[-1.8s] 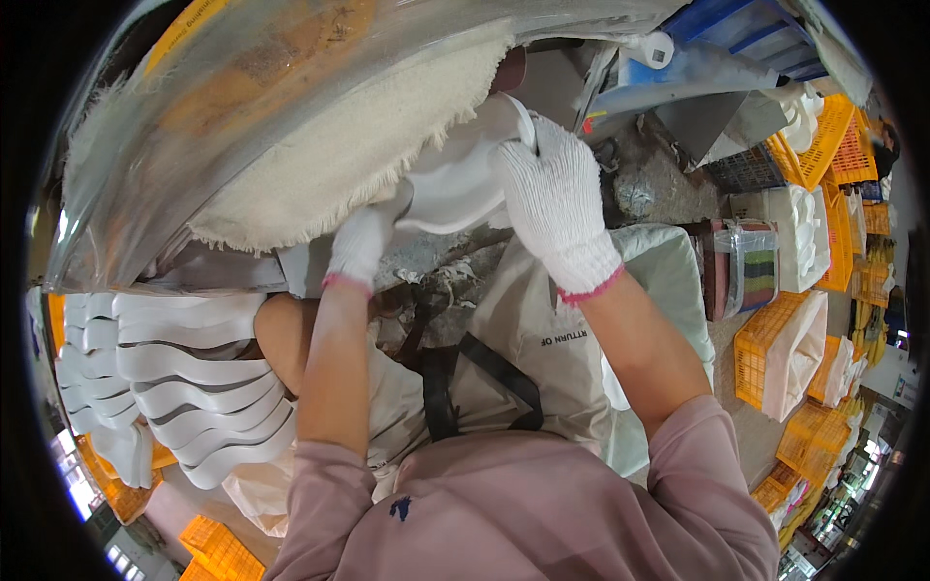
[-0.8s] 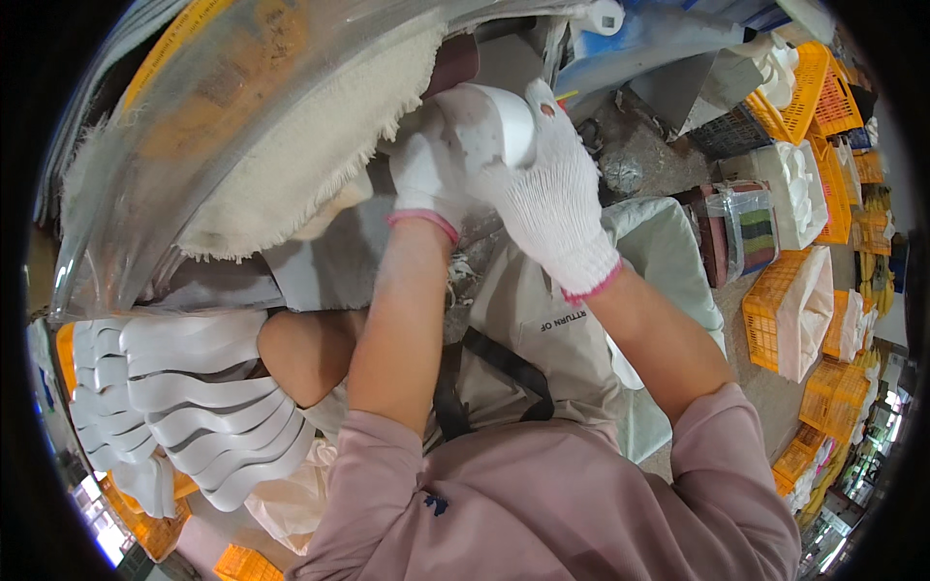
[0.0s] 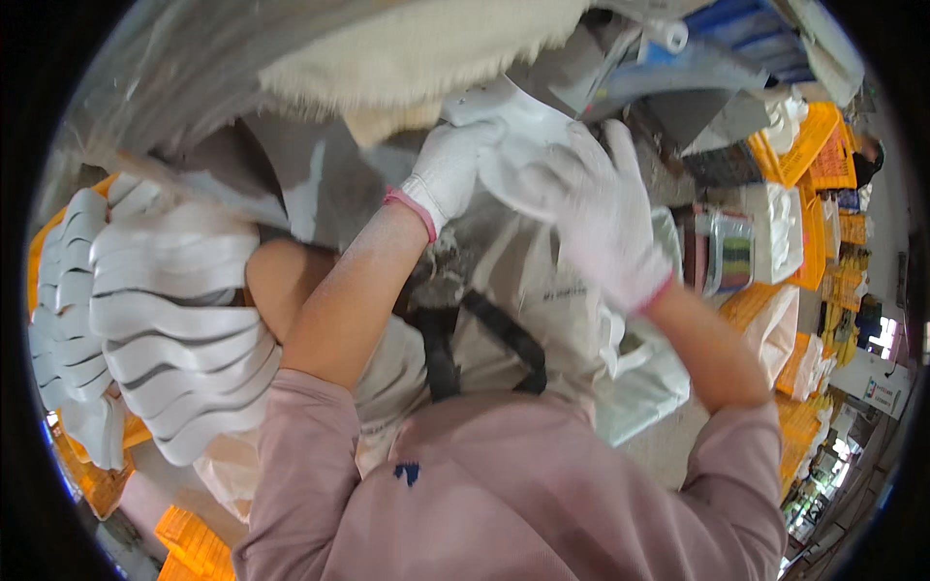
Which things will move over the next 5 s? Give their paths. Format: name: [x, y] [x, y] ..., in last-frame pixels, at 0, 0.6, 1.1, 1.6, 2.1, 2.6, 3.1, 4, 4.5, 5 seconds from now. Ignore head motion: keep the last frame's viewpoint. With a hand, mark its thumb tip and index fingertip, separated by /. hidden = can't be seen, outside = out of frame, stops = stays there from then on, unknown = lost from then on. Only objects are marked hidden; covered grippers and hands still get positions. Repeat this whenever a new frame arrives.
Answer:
white shoe sole: [516, 142] [428, 153] [435, 156] [447, 202] [421, 157] [412, 162] [413, 152] hidden hidden hidden
white shoe sole: [174, 240] [174, 240] [174, 240] [174, 240] [174, 240] [174, 240] [174, 240] [143, 237] [95, 237] [437, 299]
left hand: [493, 121]/[504, 116] [428, 117]/[435, 105] [448, 150]/[434, 138] [406, 101]/[445, 99] [402, 116]/[420, 108] [393, 129]/[417, 113] [380, 109]/[420, 102] [225, 210]/[202, 180] [98, 259]/[73, 240] [398, 331]/[388, 288]
right hand: [573, 218]/[531, 176] [438, 186]/[440, 161] [422, 190]/[434, 186] [389, 208]/[391, 165] [395, 209]/[423, 154] [386, 191]/[415, 154] [417, 223]/[422, 193] [642, 327]/[655, 308] [560, 301]/[561, 272] [594, 285]/[594, 247]

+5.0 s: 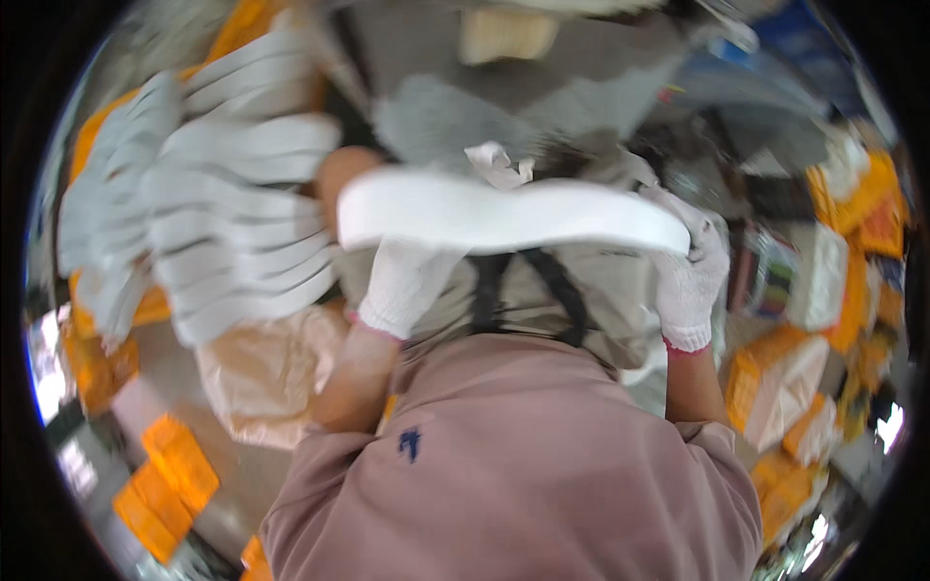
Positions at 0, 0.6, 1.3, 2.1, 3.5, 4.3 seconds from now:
white shoe sole: [509, 214] [686, 264] [625, 175] [537, 101] [591, 163] [520, 98]
left hand: [456, 252]/[457, 208] [577, 235]/[585, 221] [586, 133]/[590, 126] [500, 118]/[473, 103] [570, 111]/[574, 110] [524, 63]/[533, 59]
right hand: [652, 237]/[658, 201] [690, 293]/[694, 254] [645, 258]/[673, 236] [599, 62]/[602, 69] [590, 62]/[605, 62] [531, 121]/[528, 97]

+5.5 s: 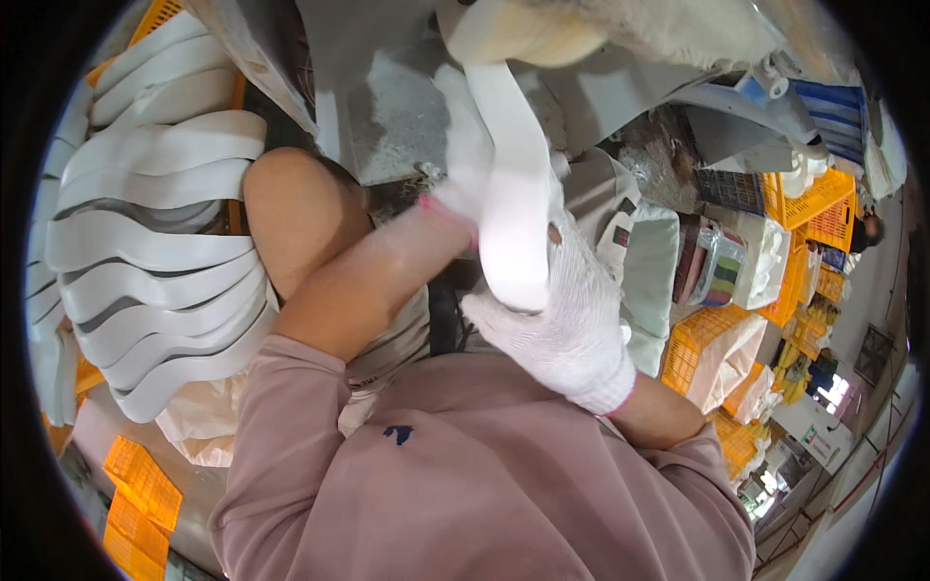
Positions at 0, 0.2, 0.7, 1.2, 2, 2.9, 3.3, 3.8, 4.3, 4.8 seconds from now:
white shoe sole: [516, 174] [501, 120] [521, 164] [521, 161] hidden hidden hidden hidden hidden hidden
white shoe sole: [164, 145] [164, 145] [164, 145] [164, 145] [144, 141] [557, 229] [674, 151] [547, 90] [640, 170] [642, 89]
left hand: [456, 83]/[525, 106] [458, 46]/[498, 48] [514, 106]/[491, 96] [461, 72]/[523, 89] [239, 129]/[224, 89] [483, 183]/[486, 161] [594, 75]/[603, 68] [482, 96]/[432, 71] [614, 120]/[610, 116] [575, 46]/[556, 36]
right hand: [496, 276]/[532, 214] [487, 173]/[522, 134] [464, 112]/[478, 87] [530, 259]/[543, 223] [627, 303]/[641, 276] [622, 290]/[612, 254] [664, 239]/[699, 195] [620, 84]/[612, 83] [620, 180]/[648, 130] [649, 115]/[696, 88]

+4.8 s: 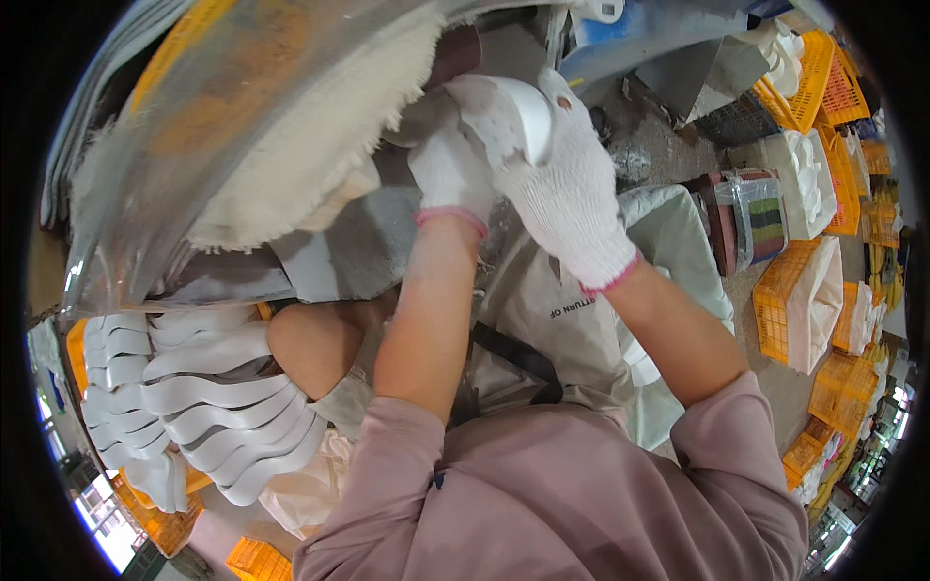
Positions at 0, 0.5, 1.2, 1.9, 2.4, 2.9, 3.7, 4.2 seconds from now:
white shoe sole: [504, 119] [439, 209] [383, 246] [384, 203] [414, 271] [409, 281] [419, 265] [437, 263]
left hand: [455, 107]/[445, 103] [435, 199]/[428, 195] [351, 185]/[402, 170] [368, 180]/[405, 164] [393, 180]/[416, 170] [394, 199]/[441, 199] [378, 189]/[406, 162] [400, 200]/[438, 185]
right hand: [510, 147]/[552, 77] [454, 109]/[482, 96] [440, 270]/[423, 245] [382, 212]/[400, 199] [361, 239]/[371, 225] [442, 342]/[446, 295] [370, 260]/[391, 220] [539, 350]/[529, 317]

